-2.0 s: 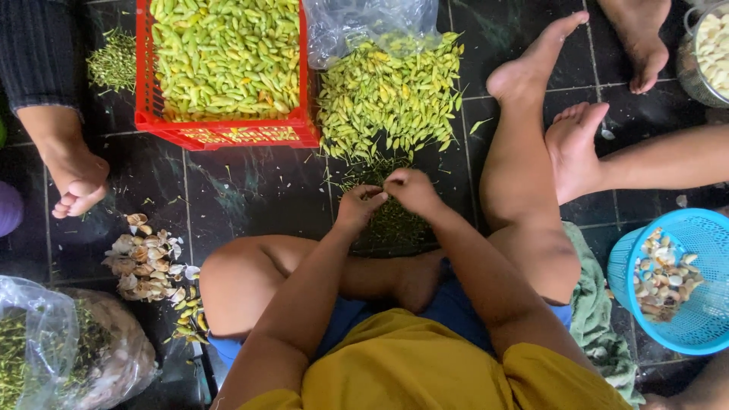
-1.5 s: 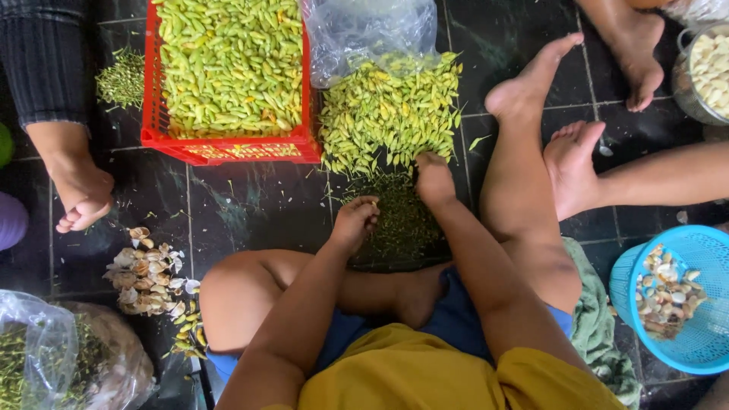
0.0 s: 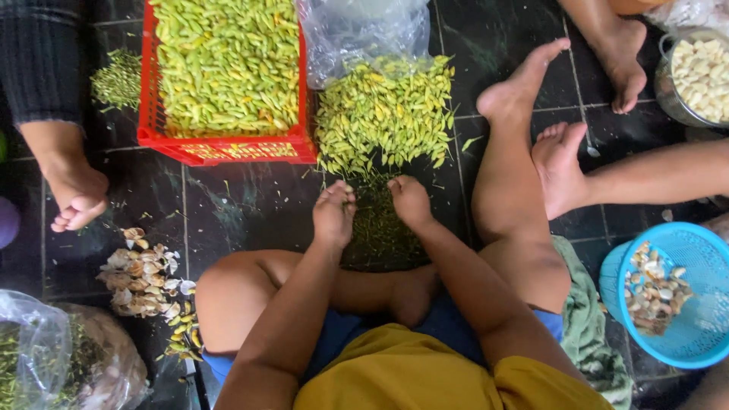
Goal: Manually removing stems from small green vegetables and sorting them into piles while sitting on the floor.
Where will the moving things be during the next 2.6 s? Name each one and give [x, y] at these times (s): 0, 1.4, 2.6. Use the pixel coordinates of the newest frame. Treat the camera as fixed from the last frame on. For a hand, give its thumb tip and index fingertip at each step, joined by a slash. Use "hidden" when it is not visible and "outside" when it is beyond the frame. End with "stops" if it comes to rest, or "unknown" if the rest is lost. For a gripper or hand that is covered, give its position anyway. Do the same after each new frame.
handful of green chilies: [346, 202] hidden [375, 204]
left hand: [345, 185]/[343, 184] [359, 195]/[358, 192] [372, 188]/[378, 191]
right hand: [394, 182]/[390, 184] [385, 174]/[392, 169] [426, 138]/[436, 119]

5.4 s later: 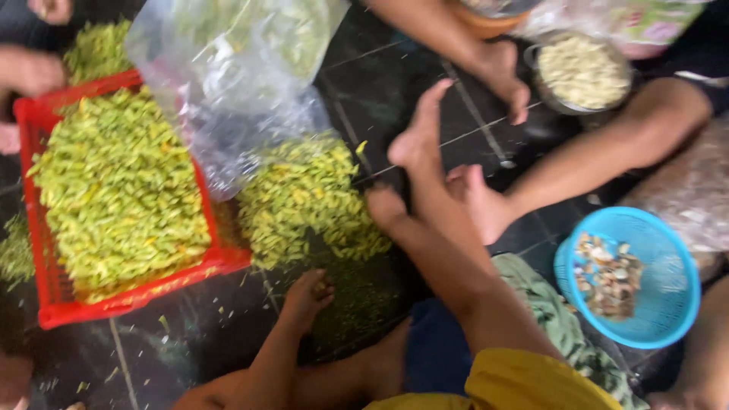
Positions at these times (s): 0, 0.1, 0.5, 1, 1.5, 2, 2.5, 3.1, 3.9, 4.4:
handful of green chilies: [322, 289] [313, 310] hidden hidden hidden [345, 342] [347, 334] [336, 339] [346, 325] [345, 336]
clump of green chilies: [357, 236] [349, 259] [377, 263] stops
left hand: [315, 277]/[321, 276] [309, 291]/[317, 290] [329, 297]/[336, 291] [333, 326]/[329, 318] [328, 320]/[324, 316] [344, 338]/[341, 331] [343, 330]/[345, 325] [330, 314]/[335, 325] [356, 325]/[350, 315] [344, 324]/[348, 311]
right hand: [393, 165]/[392, 164] [440, 106]/[417, 114] [351, 292]/[347, 296] [334, 303]/[332, 291] [339, 316]/[341, 317] [347, 330]/[346, 328] [365, 307]/[361, 303] [391, 278]/[389, 276] [355, 322]/[357, 321] [367, 289]/[377, 282]

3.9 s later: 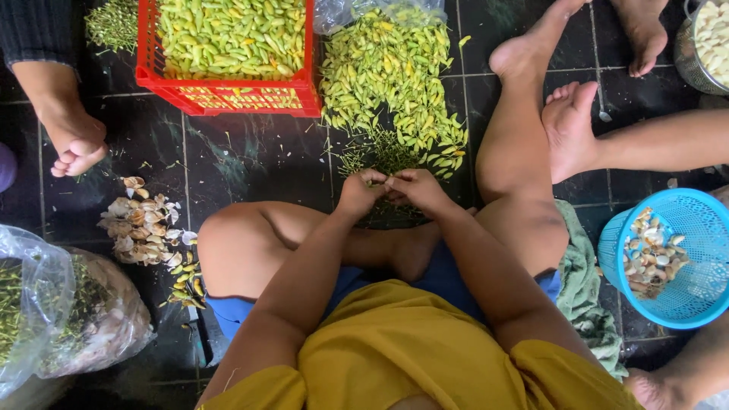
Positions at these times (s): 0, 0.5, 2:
left hand: [387, 186]/[383, 178] [380, 176]/[385, 170] [375, 169]/[375, 175]
right hand: [389, 181]/[389, 183] [407, 161]/[417, 160] [386, 176]/[386, 176]

